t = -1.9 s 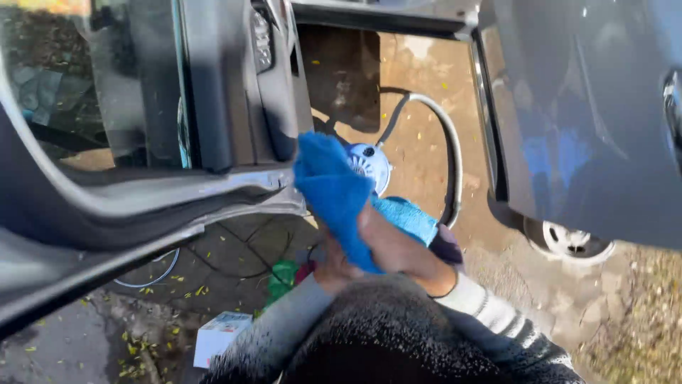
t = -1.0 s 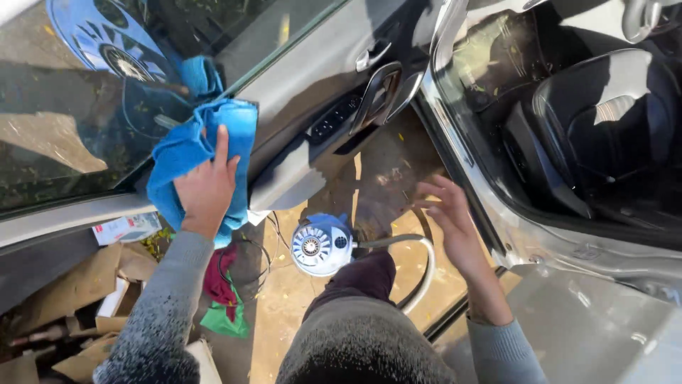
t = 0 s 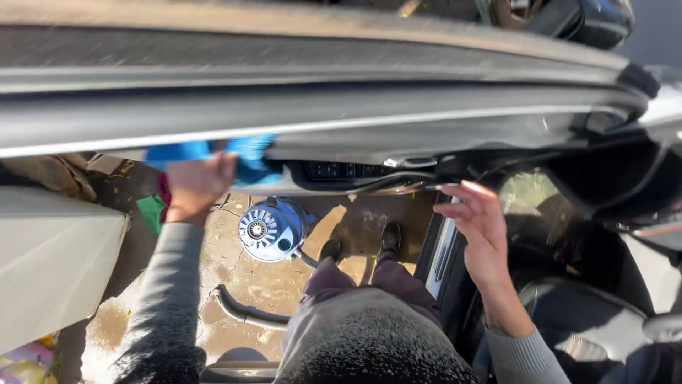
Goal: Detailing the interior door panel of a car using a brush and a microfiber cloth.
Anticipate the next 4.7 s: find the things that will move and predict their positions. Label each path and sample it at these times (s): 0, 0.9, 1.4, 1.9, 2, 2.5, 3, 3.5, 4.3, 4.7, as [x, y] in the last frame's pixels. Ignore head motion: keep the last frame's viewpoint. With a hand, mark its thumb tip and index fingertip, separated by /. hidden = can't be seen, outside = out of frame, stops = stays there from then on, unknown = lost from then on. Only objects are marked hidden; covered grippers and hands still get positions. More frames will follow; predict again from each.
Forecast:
blue microfiber cloth: [218, 158] [278, 181] [370, 170] [177, 151] [122, 171] [434, 126] [161, 155] [341, 125] [254, 147] [370, 146]
left hand: [239, 147]/[236, 120] [254, 182]/[252, 168] [438, 159]/[439, 139] [173, 140]/[179, 130] [143, 144]/[145, 135] [469, 142]/[479, 114] [184, 125]/[158, 114] [379, 125]/[357, 108] [232, 105]/[218, 108] [393, 117]/[367, 106]
right hand: [460, 219]/[466, 179] [500, 182]/[504, 163] [525, 173]/[536, 156] [520, 169]/[533, 148] [541, 182]/[556, 162] [522, 143]/[542, 124] [553, 164]/[561, 143] [533, 140]/[541, 116] [569, 154]/[578, 129] [565, 142]/[579, 112]

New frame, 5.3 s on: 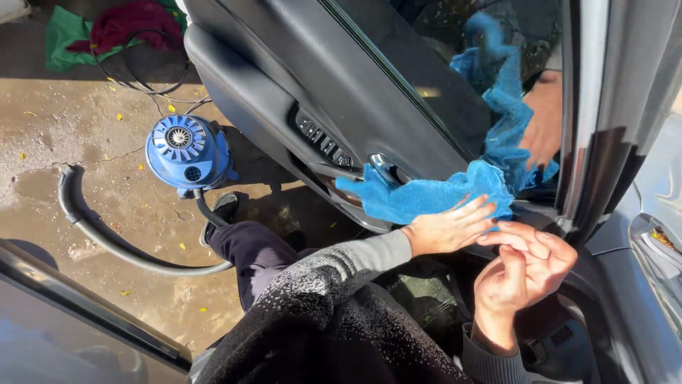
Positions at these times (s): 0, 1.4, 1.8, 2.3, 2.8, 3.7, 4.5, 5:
blue microfiber cloth: [437, 197] [468, 306] [490, 227] [477, 237] [478, 244] hidden [377, 196] [358, 209]
left hand: [470, 239]/[491, 218] [468, 291]/[474, 296] [376, 210]/[384, 215] [311, 201]/[318, 203] [311, 217]/[315, 221] [294, 223]/[298, 229] [250, 211]/[254, 217] [250, 212]/[255, 218]
right hand: [513, 248]/[544, 236] [442, 314]/[472, 329] [494, 220]/[511, 213] [502, 234]/[516, 231] [502, 244]/[528, 245] unknown

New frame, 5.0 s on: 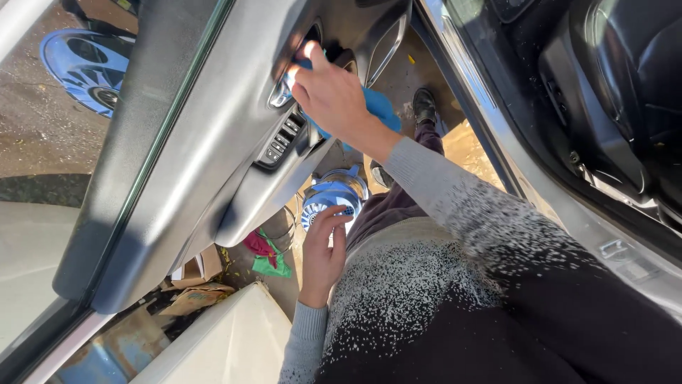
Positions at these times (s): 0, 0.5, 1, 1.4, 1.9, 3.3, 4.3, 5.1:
blue microfiber cloth: [346, 101] [331, 99] [331, 94] [326, 94] [350, 77] outside [376, 68] [366, 135]
left hand: [341, 225]/[348, 219] [340, 219]/[347, 213] [329, 229]/[336, 223] [330, 225]/[338, 220] [334, 231]/[342, 226] [325, 245]/[330, 239] [370, 130]/[370, 115] [363, 149]/[371, 145]
right hand: [293, 96]/[288, 82] [286, 108]/[286, 99] [288, 102]/[284, 89] [299, 74]/[300, 64] [309, 76]/[305, 69] outside [375, 55]/[367, 53] [372, 88]/[352, 81]

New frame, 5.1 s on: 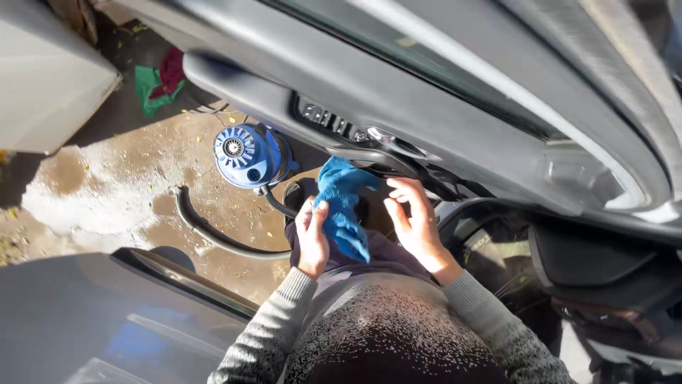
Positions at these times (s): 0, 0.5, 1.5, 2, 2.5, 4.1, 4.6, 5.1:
blue microfiber cloth: [343, 203] [293, 128] [233, 98] [217, 92] [332, 138] hidden [257, 84] [290, 113]
left hand: [330, 204]/[335, 208] [311, 132]/[307, 114] [285, 99]/[277, 90] [264, 86]/[256, 80] [348, 113]/[335, 102] unknown
right hand: [385, 203]/[388, 185] [401, 201]/[403, 182] [383, 163]/[378, 142] [401, 163]/[397, 142] [385, 142]/[386, 122] [393, 157]/[394, 133] [369, 146]/[367, 123] [379, 153]/[383, 134]

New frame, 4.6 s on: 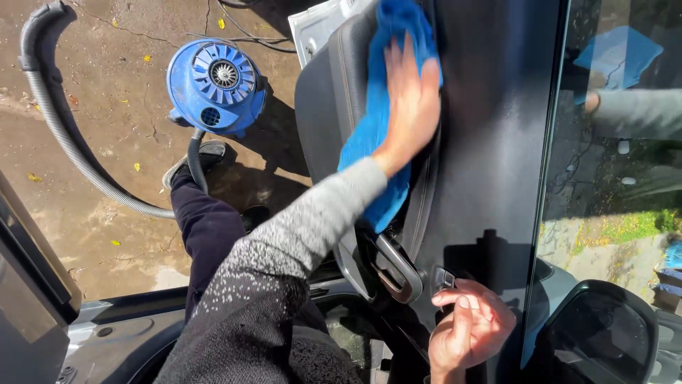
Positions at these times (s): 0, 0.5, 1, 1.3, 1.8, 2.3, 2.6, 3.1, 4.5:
blue microfiber cloth: [386, 117] [376, 164] [332, 13] [320, 52] [349, 193] [365, 138] [355, 152] [356, 161] [365, 128]
left hand: [426, 87]/[422, 56] [420, 135]/[399, 112] outside outside/[335, 21] [333, 217]/[317, 227] outside outside outside outside
right hand: [463, 299]/[489, 291] [462, 309]/[484, 303] [370, 272]/[396, 261] [300, 201]/[302, 173] [356, 125]/[355, 127] [378, 172]/[381, 178] [365, 179]/[372, 183] [368, 192]/[382, 187] [379, 117]/[372, 133]

